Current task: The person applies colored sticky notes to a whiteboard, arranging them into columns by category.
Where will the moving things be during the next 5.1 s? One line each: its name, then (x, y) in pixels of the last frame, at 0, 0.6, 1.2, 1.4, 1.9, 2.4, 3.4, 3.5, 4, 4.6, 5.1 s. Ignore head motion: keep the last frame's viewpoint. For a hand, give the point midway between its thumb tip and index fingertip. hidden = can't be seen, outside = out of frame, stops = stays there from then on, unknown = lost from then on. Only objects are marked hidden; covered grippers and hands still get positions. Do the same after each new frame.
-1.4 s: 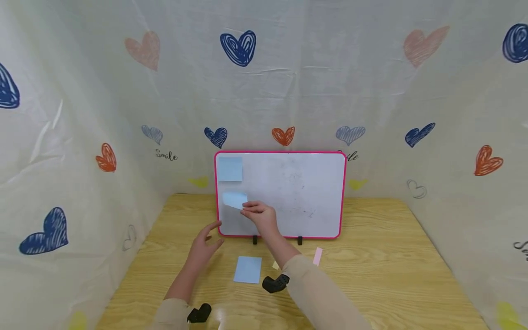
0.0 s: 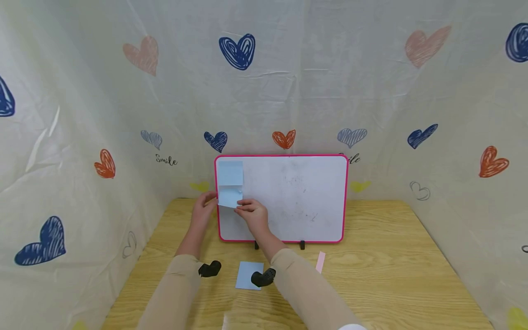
left hand: (213, 196) (215, 195) (217, 198) (217, 198) (218, 200) (217, 200) (218, 201) (218, 201) (218, 202) (218, 209) (223, 226)
right hand: (231, 210) (232, 210) (231, 211) (231, 211) (226, 208) (222, 212) (227, 216) (228, 216) (232, 215) (236, 218) (241, 236)

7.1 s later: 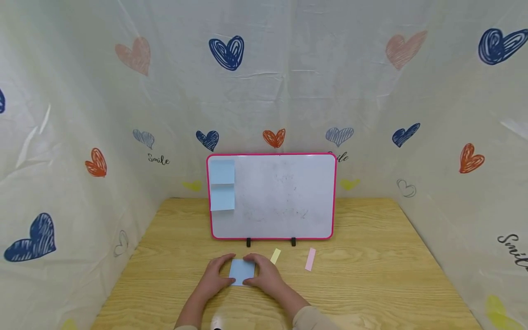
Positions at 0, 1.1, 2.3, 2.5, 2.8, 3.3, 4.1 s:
light blue square sticky note: (242, 271) (241, 270) (241, 267) (241, 265) (242, 263) stops
right hand: (239, 274) (238, 275) (243, 278) (244, 275) (245, 272) (248, 269) (249, 265)

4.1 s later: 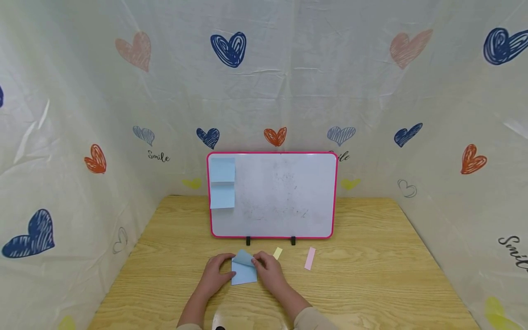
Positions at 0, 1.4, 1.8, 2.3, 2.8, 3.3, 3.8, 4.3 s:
light blue square sticky note: (243, 258) (247, 260) (249, 257) (251, 255) (253, 254) (255, 252) (258, 250) (261, 247)
right hand: (248, 263) (252, 265) (254, 263) (257, 260) (259, 259) (262, 256) (265, 255) (267, 253)

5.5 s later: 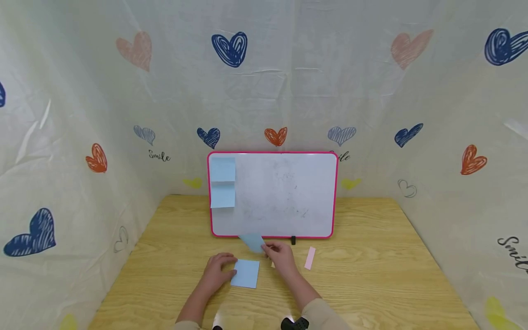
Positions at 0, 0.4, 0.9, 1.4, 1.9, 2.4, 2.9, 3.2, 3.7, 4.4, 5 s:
light blue square sticky note: (253, 243) (244, 232) (231, 223) (226, 217) (223, 216) (223, 217) (222, 219) stops
left hand: (233, 269) (224, 256) (208, 242) (195, 229) (192, 221) (204, 221) (211, 223) stops
right hand: (259, 249) (251, 240) (239, 234) (231, 229) (225, 229) (225, 229) (225, 229) (223, 230) (224, 228) (220, 231) (219, 236)

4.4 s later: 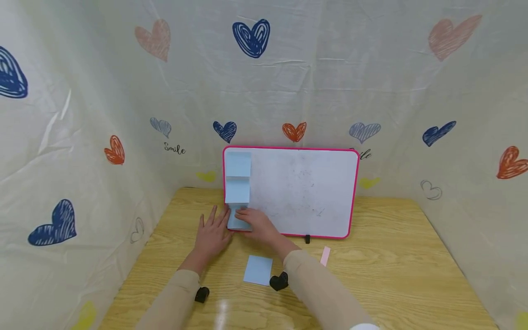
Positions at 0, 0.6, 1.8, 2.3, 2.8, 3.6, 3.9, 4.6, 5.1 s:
right hand: (234, 227) (233, 232) (246, 235) (261, 234) (278, 238) (292, 258) (291, 265) (289, 270) (289, 271)

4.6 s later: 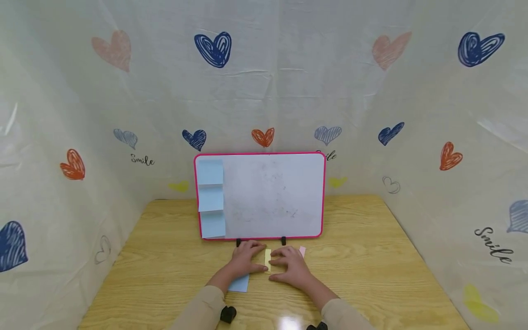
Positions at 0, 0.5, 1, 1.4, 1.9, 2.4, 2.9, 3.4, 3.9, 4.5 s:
right hand: (266, 273) (266, 274) (266, 273) (266, 271) (266, 270) (266, 269) (266, 268) (266, 273) (266, 273) (269, 260)

